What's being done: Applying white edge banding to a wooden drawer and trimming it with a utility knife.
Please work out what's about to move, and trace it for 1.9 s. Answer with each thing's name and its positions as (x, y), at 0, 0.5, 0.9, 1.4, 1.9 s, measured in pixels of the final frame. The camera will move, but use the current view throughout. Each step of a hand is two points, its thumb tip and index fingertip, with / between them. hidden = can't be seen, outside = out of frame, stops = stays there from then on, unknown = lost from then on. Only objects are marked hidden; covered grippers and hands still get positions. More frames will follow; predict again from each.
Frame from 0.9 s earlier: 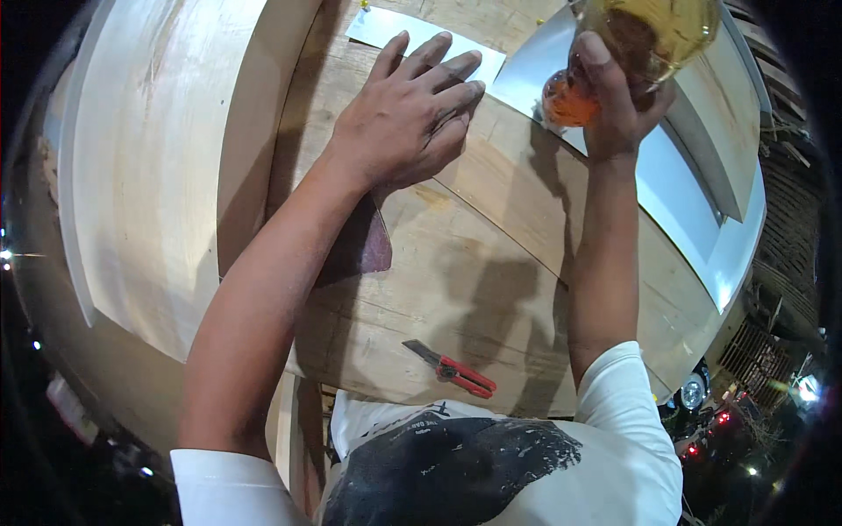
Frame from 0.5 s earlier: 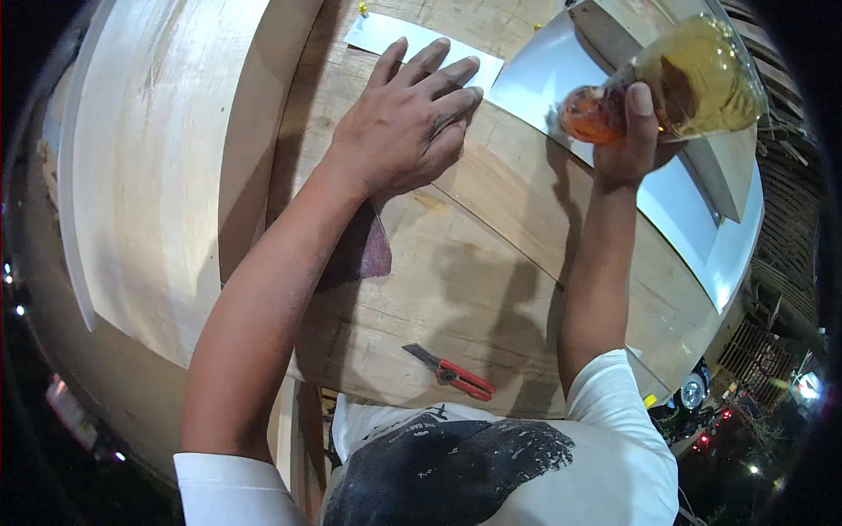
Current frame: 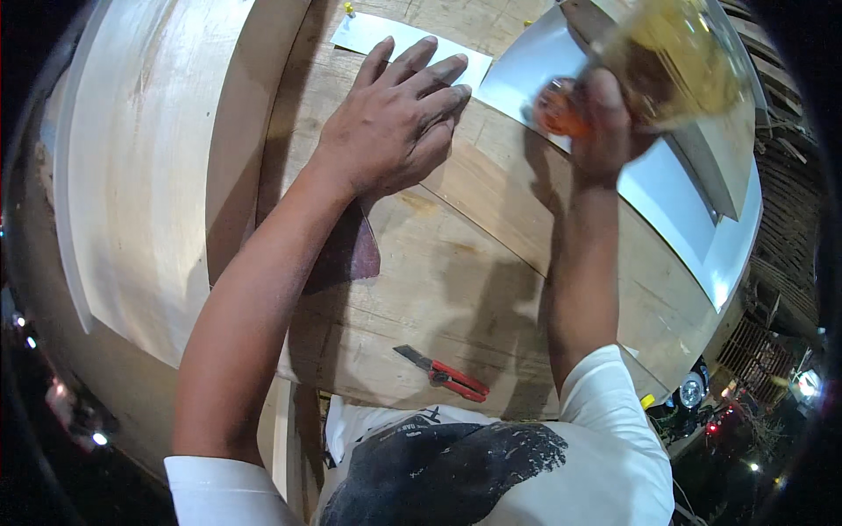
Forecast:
plastic bottle of amber glue: (645, 76) (588, 36) (645, 64) (625, 59) (678, 152)
right hand: (581, 74)/(626, 47) (537, 36)/(573, 7) (581, 66)/(615, 38) (562, 55)/(603, 24) (648, 149)/(679, 127)

